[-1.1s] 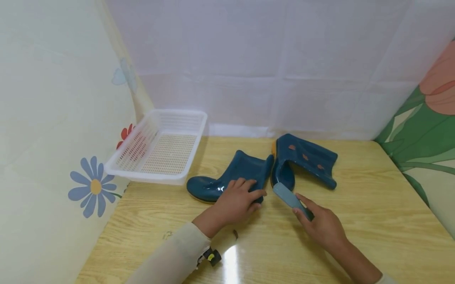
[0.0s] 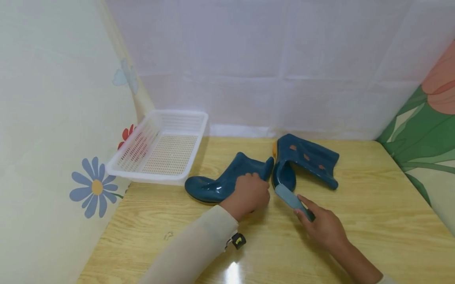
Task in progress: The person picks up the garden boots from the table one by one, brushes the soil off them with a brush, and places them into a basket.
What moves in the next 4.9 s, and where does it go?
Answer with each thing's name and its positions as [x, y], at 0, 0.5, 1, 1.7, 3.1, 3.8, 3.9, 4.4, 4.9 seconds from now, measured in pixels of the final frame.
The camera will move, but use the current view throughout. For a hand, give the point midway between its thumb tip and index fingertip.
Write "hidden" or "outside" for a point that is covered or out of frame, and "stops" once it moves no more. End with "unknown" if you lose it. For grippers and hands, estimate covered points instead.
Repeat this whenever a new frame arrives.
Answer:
dark teal rubber boot: [233, 178] [233, 174] [236, 162] [246, 154] [236, 159] [231, 159] [233, 160] [228, 159] [230, 163]
left hand: [257, 193] [253, 185] [253, 169] [238, 169] [221, 174] [218, 169] [218, 169] [210, 169] [214, 175]

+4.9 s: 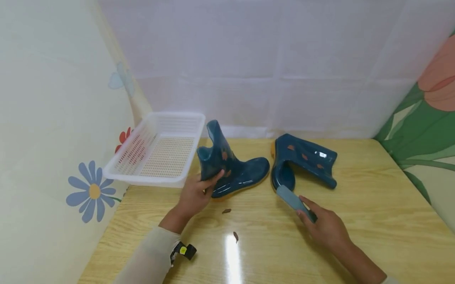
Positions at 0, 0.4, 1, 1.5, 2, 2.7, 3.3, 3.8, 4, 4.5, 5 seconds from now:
blue-grey shoe brush: [295, 202] [294, 202] [290, 202] [282, 197] [264, 188] [245, 183] [245, 185] [242, 185] [244, 185] [241, 183] [244, 185]
right hand: [291, 203] [290, 203] [287, 202] [277, 198] [261, 191] [242, 186] stops

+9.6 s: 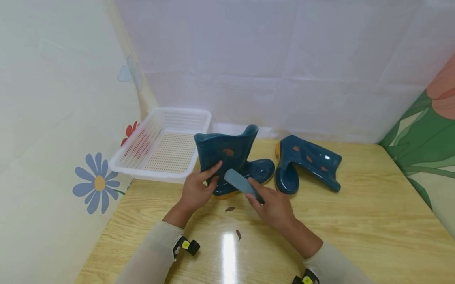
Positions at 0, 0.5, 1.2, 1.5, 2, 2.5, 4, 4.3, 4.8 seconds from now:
blue-grey shoe brush: [243, 185] [251, 186] [248, 186] [249, 187] [249, 188] [248, 182] [244, 167] stops
right hand: [241, 188] [247, 189] [245, 189] [245, 190] [246, 190] [246, 186] [243, 171] stops

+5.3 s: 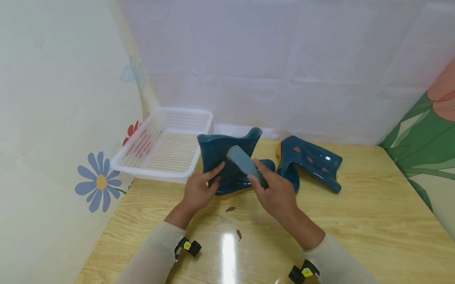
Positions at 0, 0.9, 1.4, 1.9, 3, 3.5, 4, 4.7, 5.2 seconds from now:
blue-grey shoe brush: [246, 165] [245, 164] [244, 170] [244, 167] [246, 179] [247, 181] [257, 169] [263, 186] [275, 193]
right hand: [244, 169] [242, 169] [242, 174] [241, 171] [244, 181] [244, 185] [254, 173] [259, 188] [271, 194]

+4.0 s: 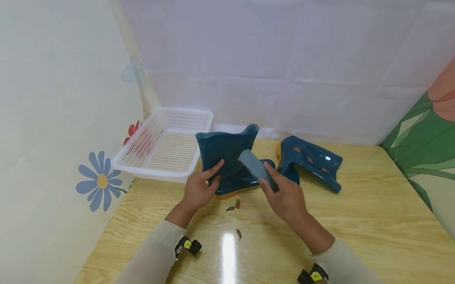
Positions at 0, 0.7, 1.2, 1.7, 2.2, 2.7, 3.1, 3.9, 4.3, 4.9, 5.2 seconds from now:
dark teal rubber boot: [231, 161] [232, 160] [229, 157] [225, 156] [223, 154] [233, 165] [244, 177] [242, 172] [230, 158] [222, 149] [218, 143]
blue-grey shoe brush: [257, 169] [263, 186] [275, 192] [277, 194] [277, 195] [280, 195] [283, 196] stops
left hand: [214, 168] [214, 169] [212, 167] [209, 165] [209, 164] [213, 178] [209, 195] [215, 188] [212, 170] [207, 158] [204, 151]
right hand: [255, 173] [260, 188] [271, 194] [273, 196] [274, 197] [276, 196] [279, 197] stops

